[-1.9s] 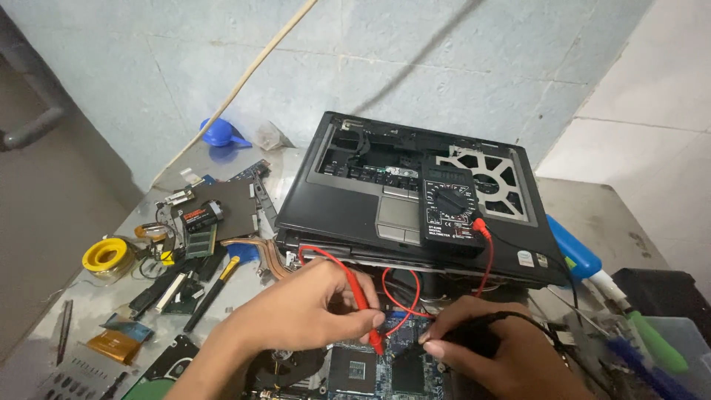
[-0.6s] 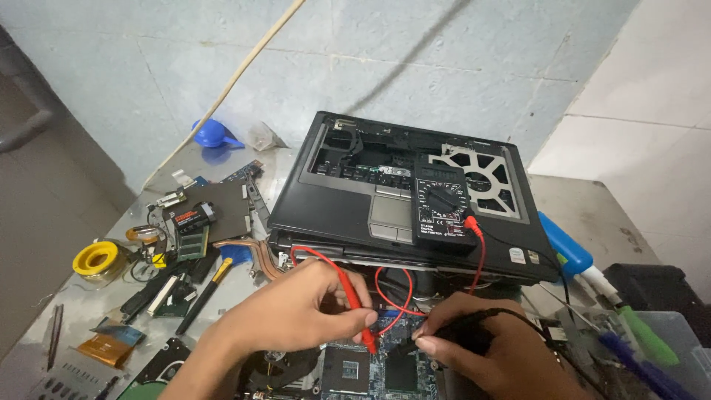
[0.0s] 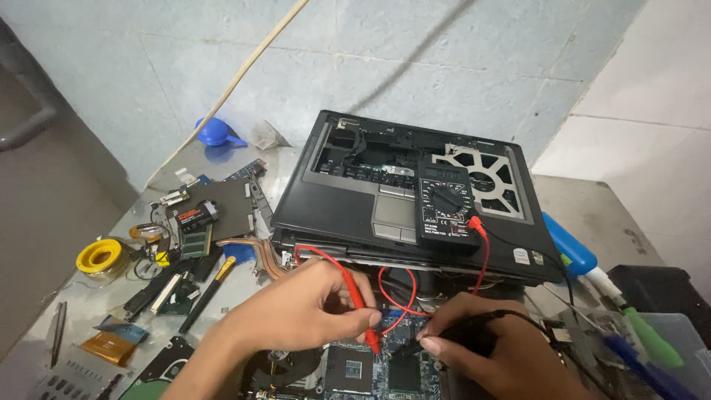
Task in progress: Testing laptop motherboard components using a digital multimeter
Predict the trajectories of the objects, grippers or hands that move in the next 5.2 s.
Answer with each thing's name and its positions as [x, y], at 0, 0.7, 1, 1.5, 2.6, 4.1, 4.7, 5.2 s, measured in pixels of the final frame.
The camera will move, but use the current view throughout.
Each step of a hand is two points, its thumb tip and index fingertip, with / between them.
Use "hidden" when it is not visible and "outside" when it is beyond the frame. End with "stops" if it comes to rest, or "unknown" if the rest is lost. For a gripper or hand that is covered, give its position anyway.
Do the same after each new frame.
black multimeter probe: [438, 336] [438, 337] [437, 337] [438, 337] [469, 322] [456, 319] [463, 316] [463, 317]
right hand: [425, 339]/[430, 342] [425, 343]/[431, 345] [424, 342]/[428, 344] [425, 343]/[428, 344] [444, 321]/[453, 323] [433, 315]/[446, 322] [445, 305]/[454, 315] [443, 308]/[452, 316]

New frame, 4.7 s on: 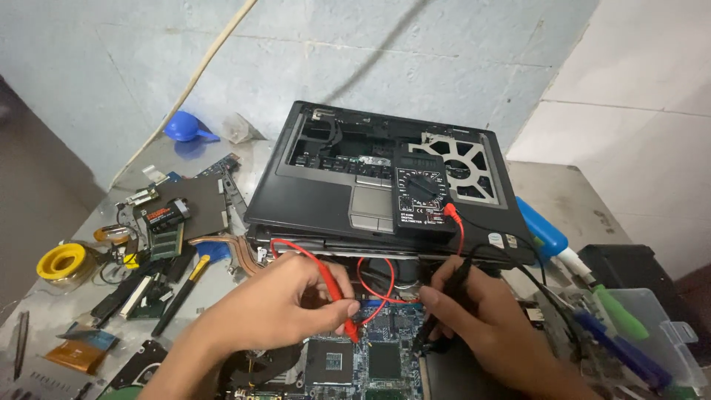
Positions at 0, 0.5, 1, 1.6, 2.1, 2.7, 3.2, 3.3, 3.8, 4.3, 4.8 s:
black multimeter probe: [442, 302] [442, 303] [442, 301] [441, 301] [440, 303] [444, 306] [447, 304] [448, 304] [447, 303] [442, 318] [442, 325]
right hand: [424, 293]/[433, 301] [422, 296]/[431, 303] [424, 292]/[435, 301] [422, 293]/[433, 300] [421, 293]/[433, 302] [425, 291]/[435, 304] [428, 291]/[437, 303] [430, 288]/[439, 301] [428, 295]/[437, 308] [412, 326]/[426, 332] [405, 350]/[427, 336]

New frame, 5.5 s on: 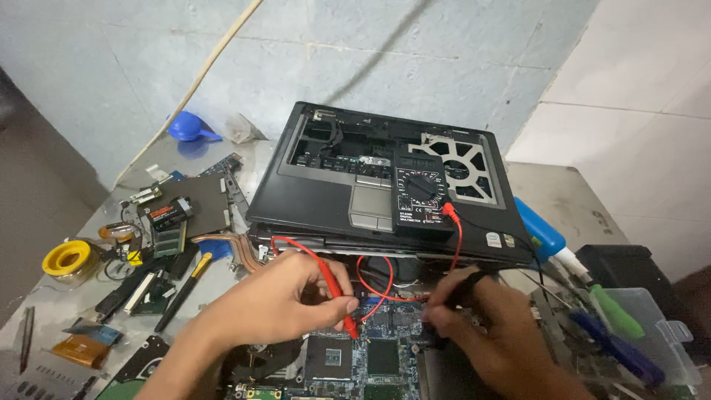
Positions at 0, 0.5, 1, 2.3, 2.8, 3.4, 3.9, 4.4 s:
right hand: [431, 310]/[434, 308] [416, 310]/[424, 306] [419, 306]/[422, 307] [413, 326]/[423, 322] [415, 315]/[418, 311] [429, 303]/[424, 317] stops

